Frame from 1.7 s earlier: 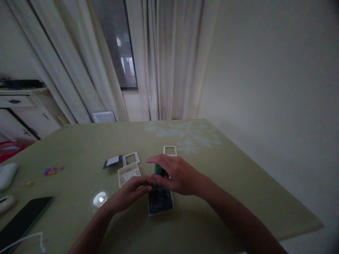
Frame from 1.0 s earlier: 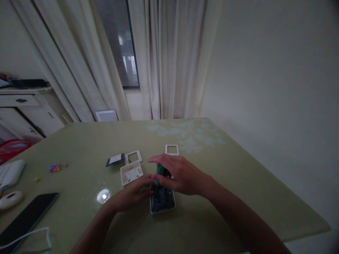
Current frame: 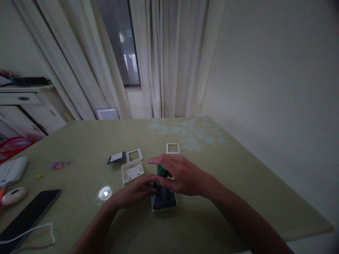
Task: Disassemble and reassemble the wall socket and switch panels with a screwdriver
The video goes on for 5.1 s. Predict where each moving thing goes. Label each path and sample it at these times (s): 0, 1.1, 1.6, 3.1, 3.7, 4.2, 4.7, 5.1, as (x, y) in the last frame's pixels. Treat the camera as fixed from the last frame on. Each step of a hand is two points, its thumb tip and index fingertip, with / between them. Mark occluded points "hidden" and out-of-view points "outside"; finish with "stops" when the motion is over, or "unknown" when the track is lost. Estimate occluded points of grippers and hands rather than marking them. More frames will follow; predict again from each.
green-handled screwdriver: (161, 173) (157, 177) (164, 179) (162, 179) (164, 180) (165, 177) (162, 188) (162, 182)
black switch module: (164, 197) (170, 202) (173, 203) (170, 206) (170, 206) (171, 204) (171, 207) (171, 209)
white switch mounting box: (165, 207) (170, 210) (176, 208) (171, 214) stops
left hand: (154, 189)/(161, 183) (161, 196)/(163, 194) (168, 215)/(176, 192) (161, 221)/(169, 196) (161, 221)/(169, 195) (161, 223)/(171, 191) (161, 220)/(170, 197) (162, 220)/(172, 195)
right hand: (155, 179)/(147, 164) (150, 183)/(146, 174) (155, 182)/(158, 177) (157, 186)/(156, 179) (155, 186)/(160, 175) (158, 181)/(158, 176) (154, 193)/(154, 182) (154, 193)/(152, 177)

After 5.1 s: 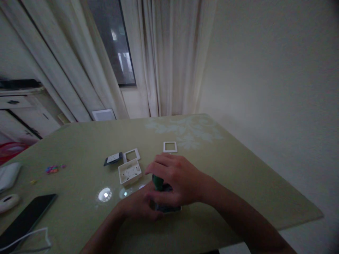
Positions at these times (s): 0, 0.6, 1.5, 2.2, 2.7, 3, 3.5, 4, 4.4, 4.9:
green-handled screwdriver: (157, 181) (161, 176) (162, 174) (162, 175) (157, 178) (155, 177) (161, 179) (157, 177) stops
left hand: (161, 218)/(170, 193) (160, 219)/(169, 192) (160, 203)/(165, 185) (164, 194)/(161, 191) (163, 192)/(160, 189) (161, 190)/(160, 194) (162, 191)/(159, 189) (163, 190)/(159, 192) (164, 190)/(157, 191) (162, 189)/(159, 184)
right hand: (149, 193)/(148, 177) (148, 187)/(150, 185) (158, 182)/(147, 170) (156, 190)/(147, 167) (151, 196)/(140, 168) (153, 195)/(140, 166) (151, 196)/(140, 165) (150, 196)/(140, 164) (150, 195)/(139, 165) (150, 192)/(139, 164)

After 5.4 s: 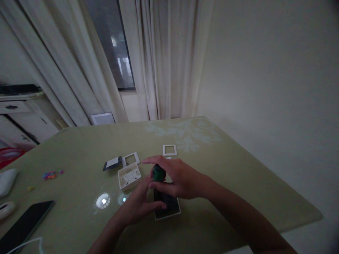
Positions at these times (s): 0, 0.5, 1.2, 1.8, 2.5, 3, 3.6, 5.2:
green-handled screwdriver: (158, 174) (188, 153) (175, 174) (173, 176) (179, 176) stops
black switch module: (167, 203) (168, 201) (164, 193) (168, 166) (172, 171) (168, 178) (167, 180) (164, 177)
left hand: (164, 205)/(162, 183) (164, 214)/(174, 187) (160, 205)/(172, 178) (167, 175)/(169, 158) (164, 161)/(172, 161) unknown
right hand: (152, 189)/(141, 163) (186, 145)/(190, 136) (173, 177)/(174, 173) (171, 182)/(172, 156) (170, 188)/(172, 156) (171, 195)/(169, 160) (170, 195)/(170, 167) (169, 191)/(166, 176)

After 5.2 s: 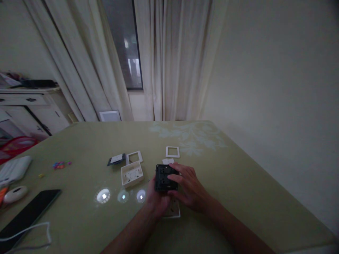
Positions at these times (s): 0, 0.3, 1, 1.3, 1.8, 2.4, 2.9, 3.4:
black switch module: (166, 178) (163, 177) (162, 176) (163, 176) (163, 178) (180, 167) (197, 156) (194, 155)
right hand: (170, 192)/(168, 177) (173, 190)/(169, 181) (173, 191)/(167, 183) (172, 192)/(166, 184) (172, 190)/(166, 186) (184, 173)/(183, 169) (203, 150)/(201, 154) (199, 152)/(200, 153)

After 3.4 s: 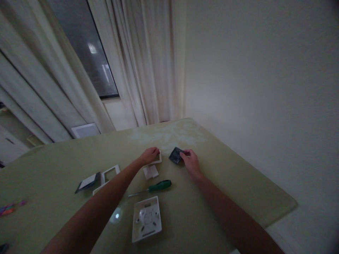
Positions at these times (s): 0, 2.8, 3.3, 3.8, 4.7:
green-handled screwdriver: (154, 188) (183, 153) stops
black switch module: (177, 156) (168, 157) stops

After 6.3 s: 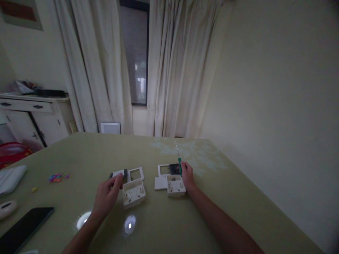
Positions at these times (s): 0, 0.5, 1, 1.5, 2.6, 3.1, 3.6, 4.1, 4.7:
green-handled screwdriver: (180, 163) (180, 165) (191, 172) (190, 172) stops
white switch mounting box: (176, 186) (168, 184) stops
black and white socket module: (119, 174) (119, 174) (119, 174) (119, 174) (119, 176) (121, 175) (129, 176) (137, 183) (154, 217)
white square switch frame: (165, 170) (157, 170) stops
white switch rocker cover: (158, 183) (151, 184) stops
white switch rocker cover: (164, 183) (157, 183) stops
left hand: (123, 175)/(120, 190) (125, 178)/(123, 186) (112, 175)/(112, 174) (116, 179)/(113, 172) (118, 180)/(117, 171) (116, 174)/(118, 174) (123, 173)/(130, 171) (132, 185)/(137, 180) (149, 235)/(159, 204)
right hand: (181, 160)/(179, 166) (182, 163)/(179, 168) (193, 170)/(190, 176) stops

